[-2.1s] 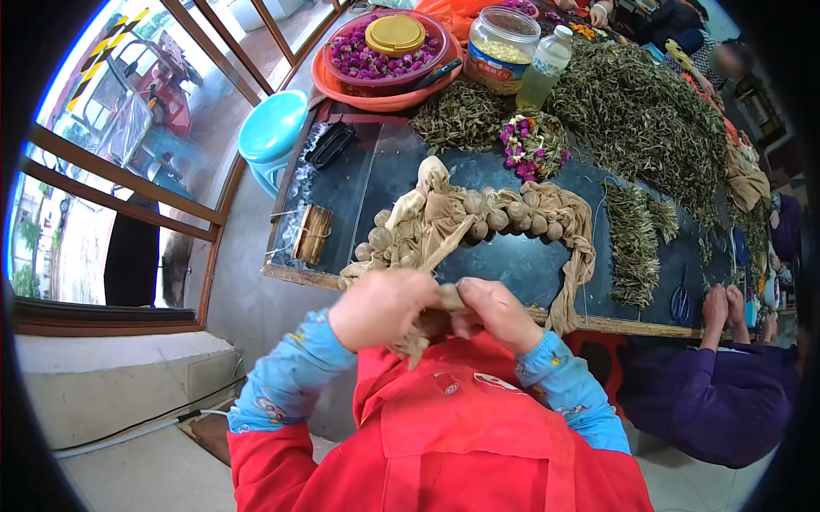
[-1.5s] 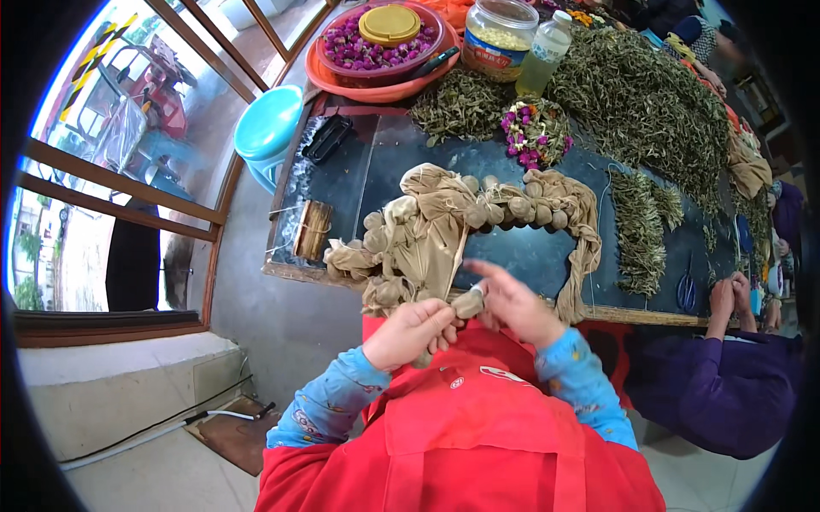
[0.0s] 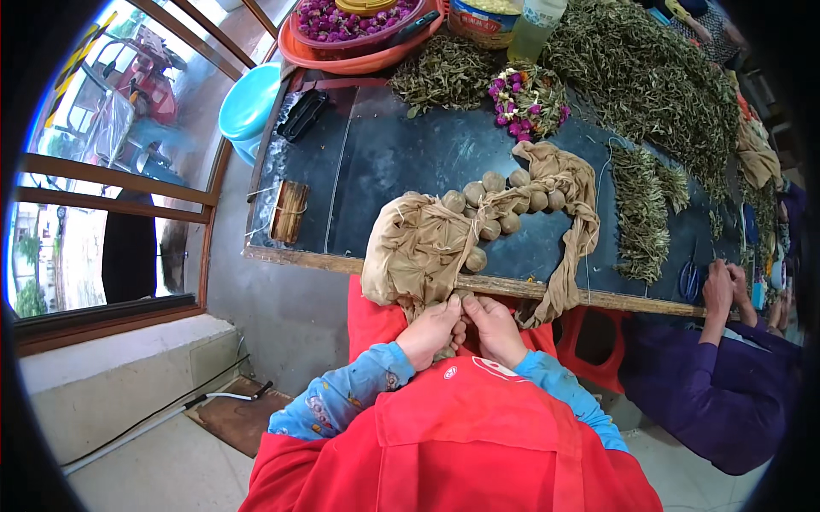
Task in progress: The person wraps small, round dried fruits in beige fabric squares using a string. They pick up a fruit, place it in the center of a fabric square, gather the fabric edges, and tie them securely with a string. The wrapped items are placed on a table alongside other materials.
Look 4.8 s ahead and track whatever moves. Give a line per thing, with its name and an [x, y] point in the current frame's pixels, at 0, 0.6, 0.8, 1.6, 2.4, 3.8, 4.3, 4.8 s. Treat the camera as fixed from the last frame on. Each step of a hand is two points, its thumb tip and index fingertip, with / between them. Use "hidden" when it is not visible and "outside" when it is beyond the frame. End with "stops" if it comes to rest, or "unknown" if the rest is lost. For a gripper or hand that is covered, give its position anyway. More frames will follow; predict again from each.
beige stocking fabric with tied balls: [423, 253] [426, 262] [426, 262] [433, 266] [435, 269] [404, 163] [414, 183] [412, 189]
left hand: [458, 298]/[468, 319] [456, 296]/[472, 321] [463, 301]/[473, 323] [463, 301]/[476, 316] [465, 298]/[477, 322] [470, 241]/[465, 211] [481, 272]/[471, 266] [465, 288]/[465, 279]
right hand: [469, 297]/[458, 312] [479, 293]/[466, 315] [471, 298]/[459, 316] [476, 300]/[461, 315] [483, 297]/[472, 321] [409, 163]/[406, 156] [470, 283]/[464, 237] [510, 284]/[478, 272]

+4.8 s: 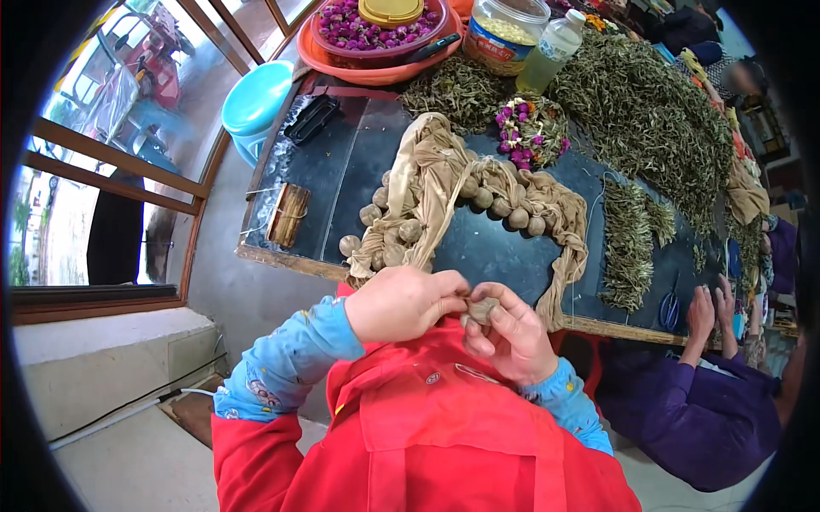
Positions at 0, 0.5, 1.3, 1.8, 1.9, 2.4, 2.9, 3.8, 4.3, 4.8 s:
left hand: [459, 307]/[458, 299] [470, 316]/[462, 308] [465, 307]/[466, 301] [469, 301]/[460, 309] [469, 302]/[459, 308] [463, 309]/[457, 306] [462, 305]/[455, 311] [458, 295]/[450, 297] [461, 285]/[450, 301] [461, 297]/[454, 303]
right hand: [502, 306]/[472, 292] [512, 290]/[486, 286] [502, 312]/[484, 290] [498, 305]/[471, 295] [506, 296]/[475, 301] [498, 300]/[476, 297] [499, 293]/[469, 300] [504, 286]/[470, 276] [508, 280]/[467, 265] [499, 292]/[471, 281]

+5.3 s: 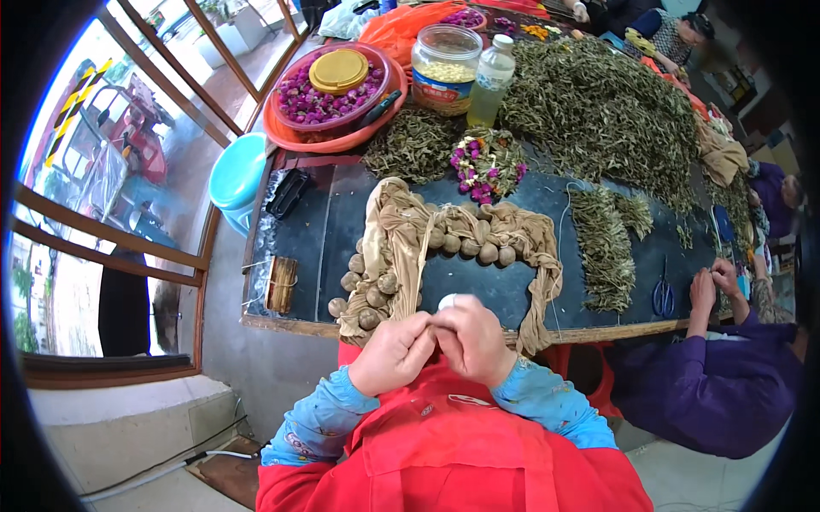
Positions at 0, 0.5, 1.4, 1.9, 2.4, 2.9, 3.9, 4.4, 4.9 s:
white string: [562, 224] [554, 315] [530, 326] [448, 316] [472, 322] [466, 321] [475, 322] [489, 322] [570, 259]
left hand: [434, 337]/[434, 336] [407, 311]/[409, 306] [476, 353]/[478, 359] [434, 293]/[433, 295] [453, 329]/[451, 330] [450, 300]/[447, 305] [465, 321]/[472, 319] [470, 325]/[472, 325] [489, 446]/[503, 430]
right hand: [432, 330]/[434, 317] [510, 348]/[509, 339] [558, 322]/[560, 319] [474, 321]/[474, 315] [489, 315]/[490, 309] [482, 352]/[475, 363] [549, 261]/[522, 273] [536, 275]/[524, 290] [617, 266]/[623, 241]

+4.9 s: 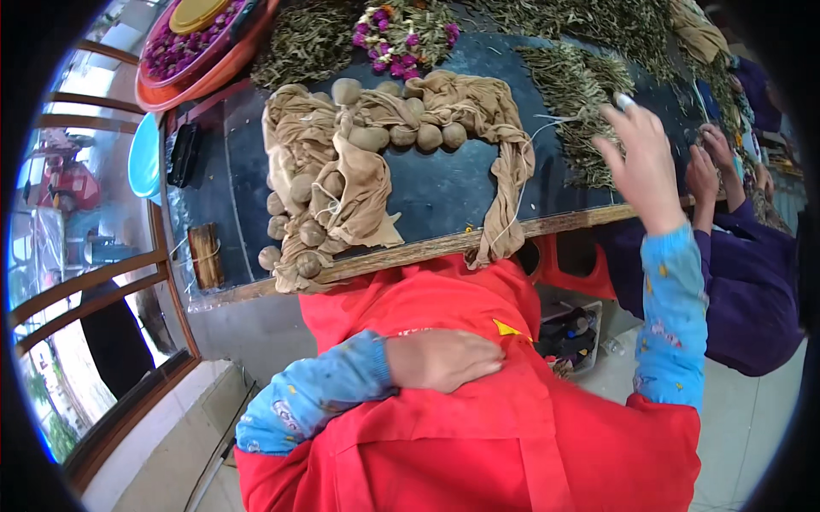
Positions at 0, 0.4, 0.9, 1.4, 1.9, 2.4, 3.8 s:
beige stocking fabric with tied balls: [327, 179] [327, 179] [327, 179] [327, 179] [327, 179] [327, 179] [301, 175]
white string: [541, 131] [534, 255] [532, 265] [525, 248] [530, 257] [529, 265] hidden
left hand: [483, 377]/[497, 352] [456, 394]/[464, 384] [478, 344]/[477, 334] [487, 302]/[480, 302] [514, 347]/[499, 334] [465, 321]/[459, 302] [316, 252]/[301, 233]
right hand: [605, 135]/[609, 105] [515, 355]/[514, 341] [546, 326]/[545, 346] [564, 273]/[552, 296] [568, 302]/[568, 318] [548, 300]/[550, 297] [586, 22]/[577, 21]

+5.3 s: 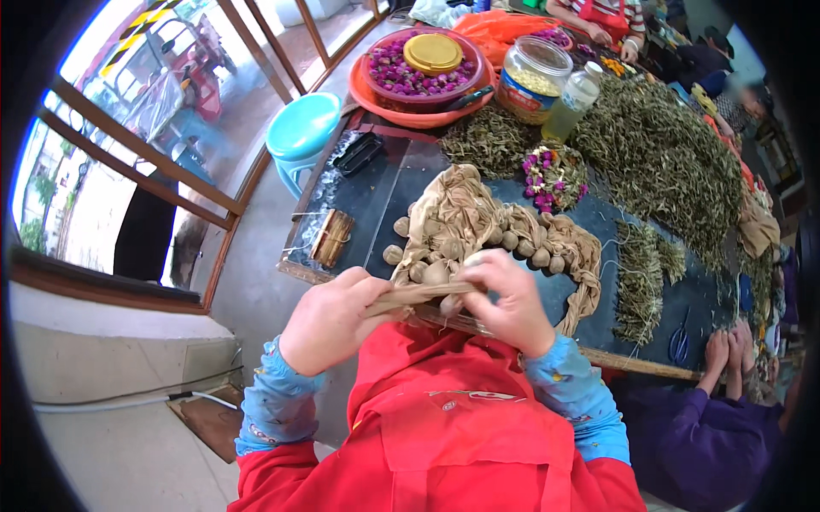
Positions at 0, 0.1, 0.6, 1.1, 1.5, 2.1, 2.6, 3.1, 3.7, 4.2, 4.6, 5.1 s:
beige stocking fabric with tied balls: [442, 250] [435, 248] [414, 234] [427, 195] [425, 206] [455, 225] [456, 218] [456, 218] [452, 222] [458, 218] stops
left hand: [387, 313]/[388, 292] [360, 285]/[359, 272] [406, 189]/[421, 131] [302, 185]/[317, 140] [283, 190]/[302, 155] [443, 280]/[447, 268] [471, 342]/[468, 333] [453, 328]/[456, 316] [446, 308]/[445, 293] [458, 311]/[453, 301] [455, 305]/[462, 290] [451, 301]/[458, 295]
right hand: [463, 296]/[460, 280] [470, 289]/[470, 276] [466, 251]/[460, 226] [573, 141]/[561, 133] [569, 138]/[551, 126] [530, 308]/[516, 303] [477, 324]/[469, 308] [465, 315]/[463, 299] [482, 303]/[486, 283] [486, 308]/[490, 288] [594, 179]/[591, 175] [568, 168]/[576, 157]

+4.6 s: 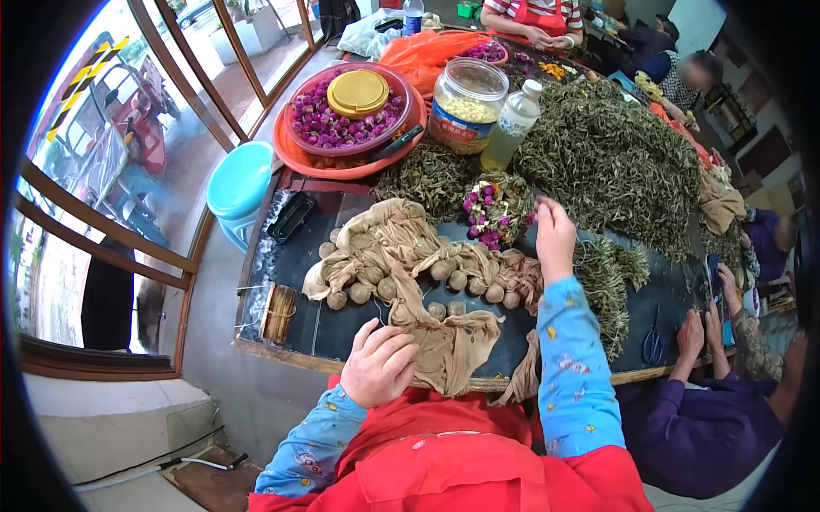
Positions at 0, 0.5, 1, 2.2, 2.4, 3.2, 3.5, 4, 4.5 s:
small bundle of tea leaves and flowers: hidden [503, 190] [546, 216] [446, 358] [445, 353] [443, 362] [450, 369] [456, 375] [446, 392]
left hand: [412, 363]/[416, 349] [407, 360]/[413, 354] [409, 357]/[414, 350] [432, 364]/[434, 342] [428, 357]/[429, 331] [438, 372]/[444, 340] [442, 379]/[451, 345] [445, 393]/[464, 369] [434, 365]/[461, 363]
right hand: [543, 205]/[540, 200] [516, 195]/[522, 182] [560, 222]/[561, 207] [443, 394]/[456, 330] [454, 372]/[459, 352] [459, 373]/[457, 359] [462, 377]/[464, 368] [459, 386]/[466, 350] [451, 397]/[453, 381]

